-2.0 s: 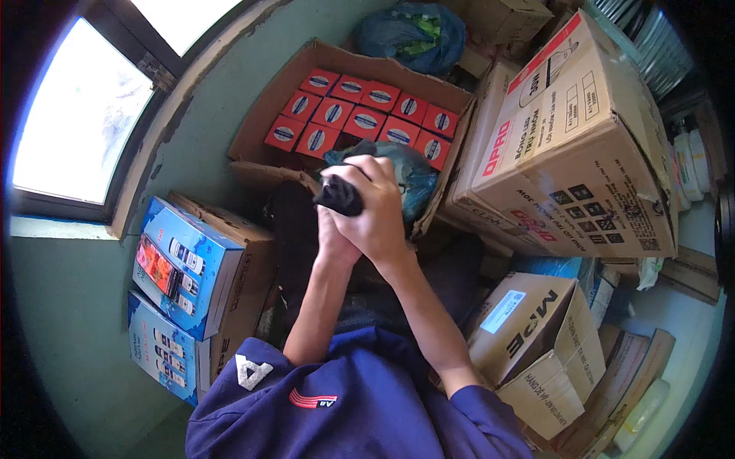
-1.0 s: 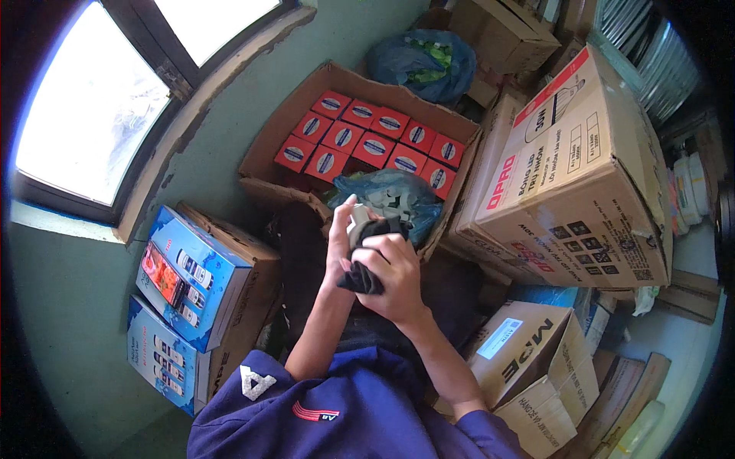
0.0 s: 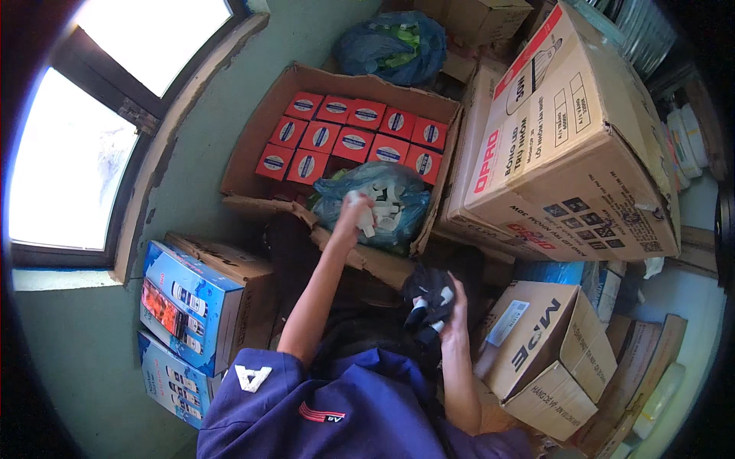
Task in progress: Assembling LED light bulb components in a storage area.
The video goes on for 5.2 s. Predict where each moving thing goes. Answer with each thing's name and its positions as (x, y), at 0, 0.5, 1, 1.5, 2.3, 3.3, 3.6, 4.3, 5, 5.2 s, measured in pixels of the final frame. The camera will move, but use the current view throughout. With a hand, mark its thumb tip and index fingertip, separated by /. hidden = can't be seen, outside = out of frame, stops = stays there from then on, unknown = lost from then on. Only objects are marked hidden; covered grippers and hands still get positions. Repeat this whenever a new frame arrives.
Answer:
black cloth with white trim: (428, 301) (437, 306) (452, 312) (434, 262) (398, 224) (366, 246) (402, 238) (451, 224) (438, 230) (412, 258)
round white plastic junction box: hidden hidden hidden (367, 203) (381, 218) (357, 208) (378, 214) (404, 241) (394, 251) (371, 257)
left hand: (357, 193)/(362, 195) (363, 208)/(357, 191) (396, 195)/(385, 196) (356, 202)/(356, 198) (360, 195)/(385, 199) (337, 198)/(365, 193) (364, 202)/(386, 201) (342, 200)/(385, 190) (374, 207)/(398, 198) (357, 202)/(378, 198)
right hand: (454, 273)/(433, 274) (464, 289)/(439, 281) (478, 295)/(461, 285) (441, 248)/(437, 238) (403, 220)/(410, 201) (341, 262)/(364, 226) (379, 227)/(396, 209) (442, 201)/(453, 193) (415, 218)/(429, 211) (400, 230)/(411, 225)

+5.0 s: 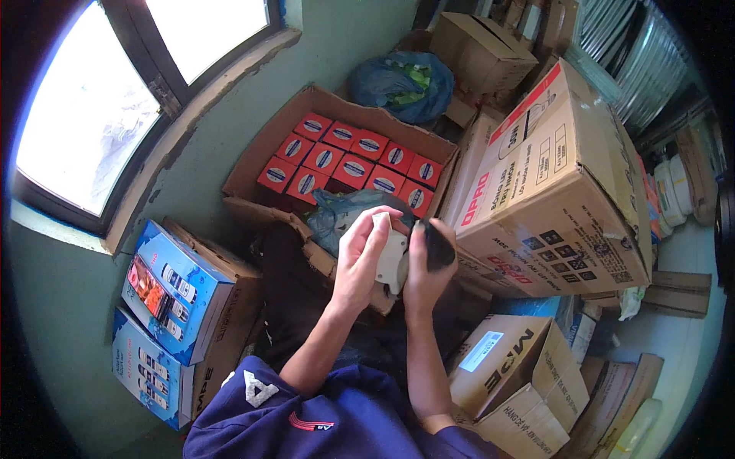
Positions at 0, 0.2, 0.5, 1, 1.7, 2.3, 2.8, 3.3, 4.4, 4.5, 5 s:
black cloth with white trim: (430, 248) (406, 267) (407, 276) (376, 258) (386, 259) (402, 258) (390, 232) hidden (360, 247) (336, 245) (381, 279)
round white plastic junction box: (390, 259) (370, 262) (364, 249) (358, 235) (363, 282) (366, 273) (383, 273) (383, 240) (388, 248) (367, 267) (401, 279)
left hand: (379, 218)/(399, 214) (365, 212)/(382, 212) (352, 203)/(373, 214) (337, 207)/(365, 215) (351, 227)/(380, 219) (367, 231)/(371, 251) (367, 223)/(390, 235) (339, 211)/(368, 203) (335, 223)/(347, 224) (310, 213)/(326, 225) (381, 231)/(387, 246)
right hand: (411, 235)/(423, 230) (398, 241)/(408, 239) (391, 258)/(399, 250) (364, 258)/(377, 235) (372, 251)/(377, 236) (385, 250)/(397, 241) (425, 249)/(407, 201) (358, 268)/(387, 220) (367, 254)/(402, 232) (345, 275)/(376, 243) (403, 259)/(414, 248)

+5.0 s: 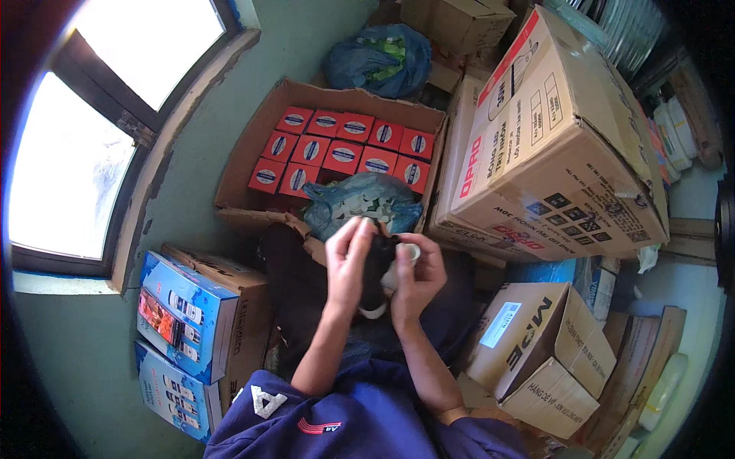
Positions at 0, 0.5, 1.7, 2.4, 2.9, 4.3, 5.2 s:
black cloth with white trim: (377, 273) (386, 269) (262, 256) (268, 242) (288, 245) (442, 306) (412, 224)
round white plastic junction box: (399, 269) (402, 277) (403, 279) (363, 211) hidden hidden hidden
left hand: (367, 223)/(378, 237) (400, 245)/(390, 246) (226, 217)/(244, 227) (244, 207)/(257, 219) (267, 205)/(278, 219) (390, 218)/(389, 219) (375, 255)/(365, 197)
right hand: (396, 248)/(407, 234) (413, 254)/(395, 263) (385, 264)/(393, 265) (356, 207)/(359, 207) (331, 225)/(329, 215) (458, 288)/(447, 287) (393, 224)/(399, 199)

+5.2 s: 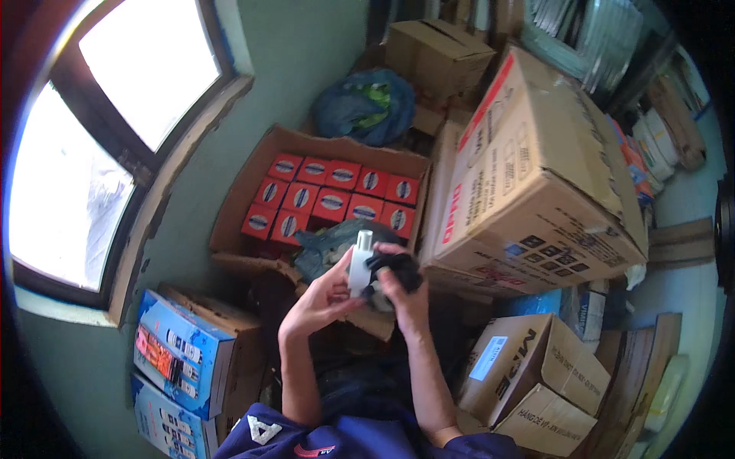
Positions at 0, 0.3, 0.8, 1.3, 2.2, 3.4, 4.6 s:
black cloth with white trim: (396, 273) (391, 293) (414, 286) (400, 305) (369, 290) (386, 307) (386, 314)
round white plastic junction box: (361, 267) (358, 282) (381, 286) (363, 288) (347, 279) (353, 307) (350, 306)
left hand: (364, 302)/(353, 249) (372, 306)/(366, 260) (365, 274)/(380, 273) (372, 284)/(386, 268) (346, 270)/(356, 262) (342, 282)/(373, 258) (338, 294)/(366, 269)
right hand: (379, 274)/(384, 250) (376, 286)/(391, 268) (390, 280)/(403, 275) (422, 273)/(398, 267) (368, 281)/(378, 270) (391, 276)/(369, 269) (369, 300)/(380, 284)

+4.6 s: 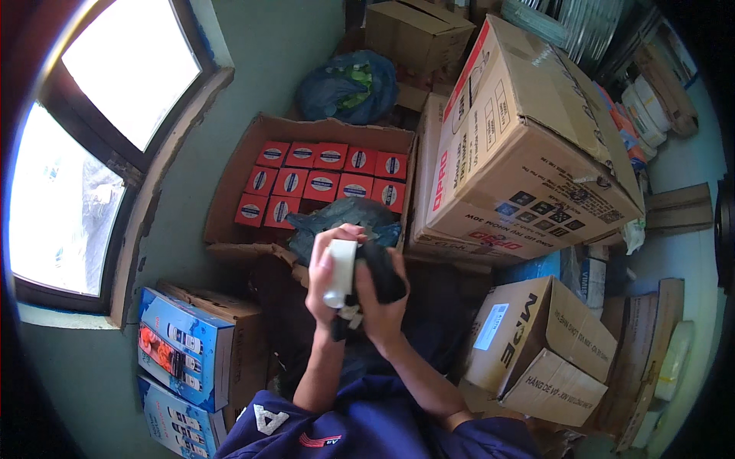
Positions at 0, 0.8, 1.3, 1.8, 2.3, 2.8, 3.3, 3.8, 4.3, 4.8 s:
black cloth with white trim: (377, 279) (398, 239) (408, 238) (358, 219) (369, 293) (365, 274) (376, 284) (384, 284) (279, 267) (250, 273)
round white plastic junction box: (340, 273) (356, 256) (382, 258) (363, 253) (386, 257) (395, 271) (400, 274) (411, 275) (342, 234) hidden
left hand: (325, 261)/(353, 235) (305, 255)/(354, 216) (380, 256)/(373, 222) (355, 245)/(351, 223) (347, 240)/(362, 244) (362, 266)/(352, 261) (366, 252)/(368, 262) (383, 251)/(384, 264) (247, 245)/(257, 250) (219, 258)/(228, 260)
right hand: (358, 265)/(369, 249) (419, 239)/(421, 219) (443, 244)/(401, 225) (355, 277)/(377, 223) (373, 262)/(395, 230) (400, 281)/(406, 247) (412, 271)/(401, 263) (422, 279)/(418, 267) (342, 232)/(355, 235) (310, 240)/(318, 229)

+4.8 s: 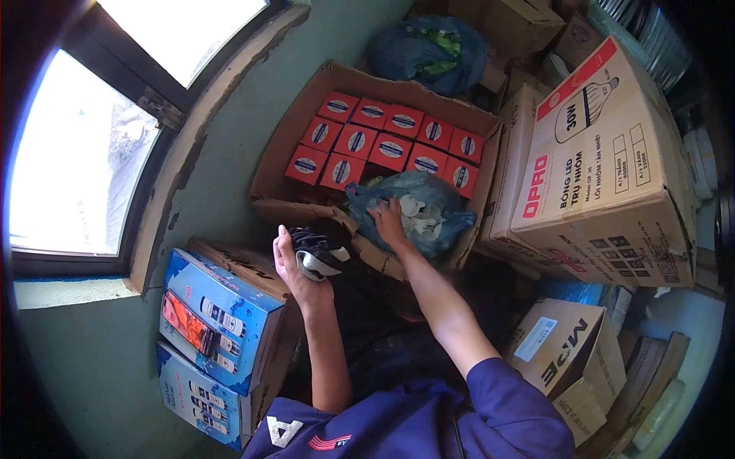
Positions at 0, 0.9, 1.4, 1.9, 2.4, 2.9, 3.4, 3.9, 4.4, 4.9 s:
black cloth with white trim: (317, 252) (490, 294) (494, 269) (464, 238) (456, 304) (477, 285) (481, 296) (484, 300) (512, 281) (522, 266)
round white plastic junction box: hidden hidden (425, 203) (421, 241) (429, 250) (441, 282) (450, 257) (443, 257) (457, 291) (486, 286)
left hand: (280, 231)/(290, 233) (427, 227)/(426, 224) (430, 201)/(425, 199) (417, 217)/(435, 214) (406, 227)/(426, 198) (427, 237)/(451, 224) (434, 254)/(444, 224) (461, 261)/(463, 228) (475, 280)/(464, 264) (474, 266)/(497, 248)
right hand: (371, 209)/(380, 198) (496, 294)/(489, 287) (508, 257)/(504, 248) (452, 242)/(471, 226) (438, 300)/(457, 286) (445, 298)/(481, 273) (456, 284)/(487, 278) (457, 305)/(478, 294) (482, 279)/(508, 258) (539, 255)/(533, 239)

